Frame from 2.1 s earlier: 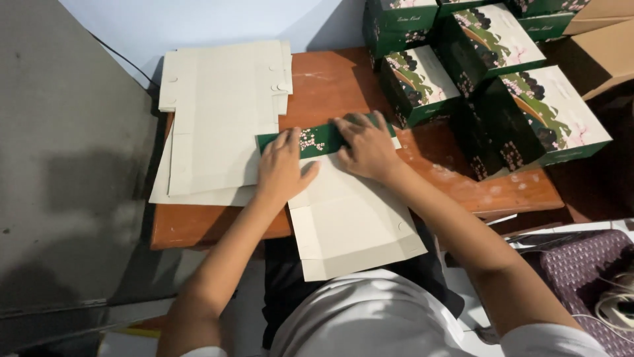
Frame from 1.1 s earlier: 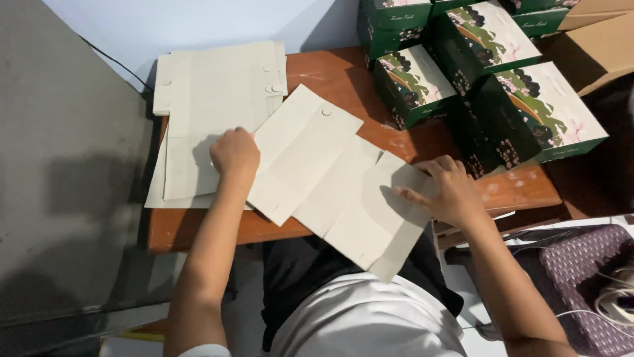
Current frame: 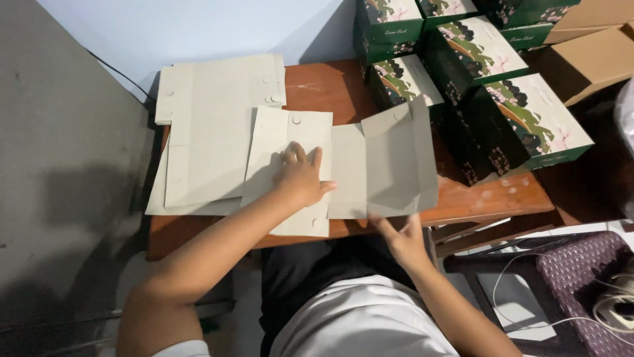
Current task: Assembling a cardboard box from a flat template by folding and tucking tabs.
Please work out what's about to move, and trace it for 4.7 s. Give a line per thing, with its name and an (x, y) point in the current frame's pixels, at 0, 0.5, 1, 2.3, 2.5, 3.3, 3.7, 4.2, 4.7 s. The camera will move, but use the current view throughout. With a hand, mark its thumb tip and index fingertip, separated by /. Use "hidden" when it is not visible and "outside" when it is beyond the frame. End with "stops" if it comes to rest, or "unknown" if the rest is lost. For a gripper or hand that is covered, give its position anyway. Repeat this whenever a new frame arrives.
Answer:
green and cream fold-up cardboard box: (347, 171) (354, 144) (354, 141) (356, 156) (352, 159) (367, 147) (368, 147) (367, 147) (365, 141)
left hand: (334, 183)/(315, 151) (346, 140)/(320, 102) (333, 111)/(325, 117) (308, 130)/(309, 114) (310, 125)/(312, 114) (313, 128)/(316, 130) (321, 131)/(318, 135) (326, 131)/(322, 136) (319, 131)/(316, 139)
right hand: (374, 218)/(388, 194) (405, 136)/(407, 122) (395, 143)/(397, 137) (323, 126)/(325, 121) (316, 135)/(321, 125) (331, 138)/(332, 129) (331, 139)/(328, 132) (328, 138)/(329, 133) (330, 144)/(330, 137)

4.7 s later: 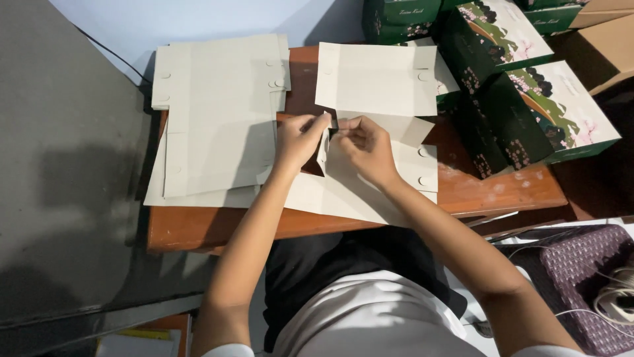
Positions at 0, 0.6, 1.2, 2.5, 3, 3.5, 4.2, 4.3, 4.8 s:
green and cream fold-up cardboard box: (376, 134) (375, 130) (372, 129) (366, 124) (350, 136) (345, 138) stops
left hand: (328, 122)/(323, 130) (331, 122)/(325, 128) (324, 135)/(318, 122) (321, 122)/(315, 125) (303, 129)/(298, 130) (368, 127)/(403, 100) (380, 137)/(383, 117) (378, 142)/(375, 120) (375, 143)/(376, 141)
right hand: (340, 137)/(340, 129) (337, 129)/(333, 135) (326, 129)/(324, 134) (327, 127)/(324, 128) (405, 153)/(430, 137) (406, 145)/(412, 132) (397, 132)/(391, 142) (396, 131)/(392, 143) (390, 133)/(389, 147)

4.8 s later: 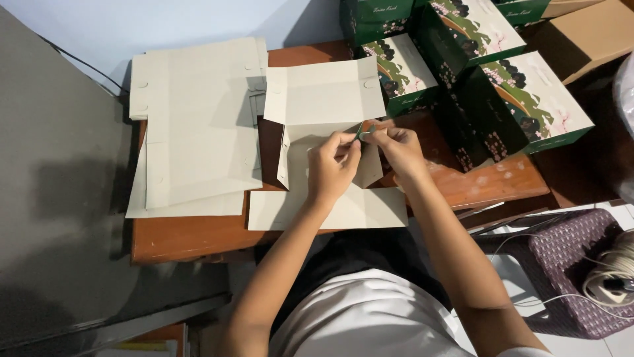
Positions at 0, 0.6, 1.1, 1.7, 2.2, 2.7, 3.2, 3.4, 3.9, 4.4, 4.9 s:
left hand: (356, 143)/(356, 140) (359, 145)/(363, 133) (365, 147)/(367, 140) (364, 158)/(354, 127) (307, 215)/(256, 188) (288, 215)/(249, 194) (294, 202)/(295, 180) (287, 186)/(285, 166) (289, 159)/(278, 131) (381, 187)/(363, 146) (369, 158)/(362, 141)
right hand: (370, 132)/(370, 146) (370, 136)/(373, 148) (366, 127)/(368, 142) (381, 161)/(379, 147) (389, 207)/(405, 165) (366, 216)/(372, 185) (383, 195)/(385, 167) (382, 182)/(389, 144) (357, 158)/(369, 145) (354, 137)/(357, 144) (372, 149)/(371, 160)

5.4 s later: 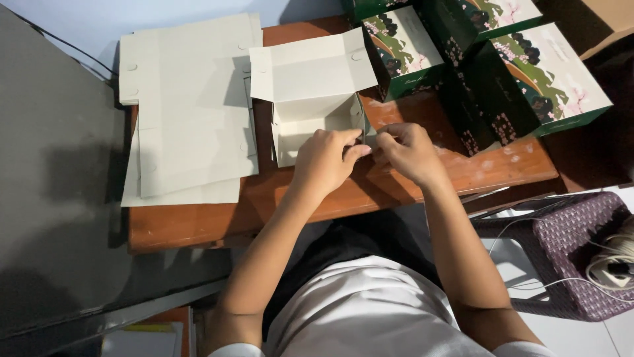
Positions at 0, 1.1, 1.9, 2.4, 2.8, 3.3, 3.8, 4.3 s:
left hand: (367, 148)/(361, 133) (369, 150)/(357, 137) (356, 160)/(356, 135) (361, 156)/(362, 157) (361, 163)/(359, 156) (360, 166)/(354, 142) (359, 163)/(358, 150) (362, 160)/(356, 144)
right hand: (380, 138)/(370, 143) (365, 139)/(364, 145) (369, 145)/(365, 153) (370, 151)/(365, 153) (368, 150)/(365, 160) (368, 146)/(361, 146) stops

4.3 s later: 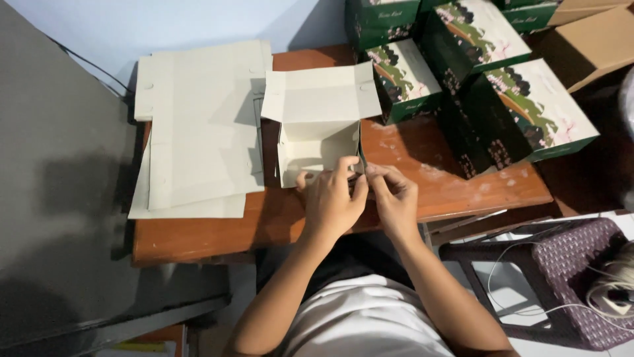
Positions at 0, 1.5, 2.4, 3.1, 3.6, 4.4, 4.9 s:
green and cream fold-up cardboard box: (320, 129) (337, 134) (342, 132) (347, 132) (339, 132) (334, 132) (331, 133)
left hand: (363, 180)/(358, 164) (333, 190)/(336, 204) (358, 195)/(339, 195) (289, 129)/(287, 125) (268, 135)/(266, 139) (267, 140)/(261, 139) (265, 138)/(261, 144)
right hand: (368, 170)/(363, 170) (347, 185)/(348, 183) (349, 192)/(346, 184) (344, 191)/(348, 184) (352, 187)/(350, 185) (346, 185)/(346, 184) (346, 185)/(347, 182)

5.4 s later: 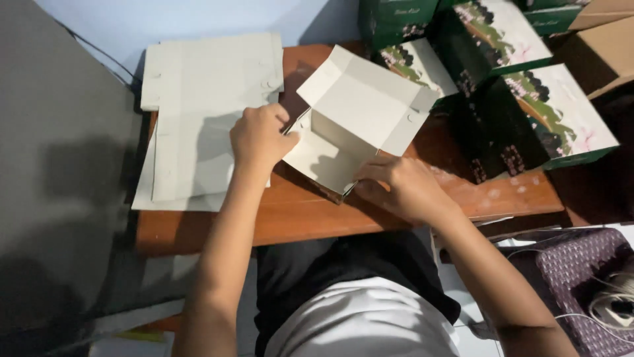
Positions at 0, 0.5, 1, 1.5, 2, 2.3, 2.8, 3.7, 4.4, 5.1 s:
green and cream fold-up cardboard box: (347, 129) (352, 142) (354, 154) (352, 153) (356, 151) (356, 152) (353, 152) (348, 160) (343, 157) (342, 157)
left hand: (292, 137)/(284, 123) (303, 165)/(293, 162) (303, 188)/(296, 181) (304, 198)/(298, 185) (304, 204)/(295, 193) (295, 202)/(298, 194) (287, 191)/(290, 179) (296, 205)/(292, 202) (331, 223)/(332, 223) (332, 226)/(331, 229)
right hand: (354, 185)/(356, 182) (308, 206)/(308, 178) (311, 216)/(304, 193) (305, 219)/(308, 174) (307, 191)/(312, 161) (303, 193)/(313, 164) (310, 192)/(308, 198) (315, 208)/(313, 204) (336, 211)/(335, 211) (342, 220)/(344, 220)

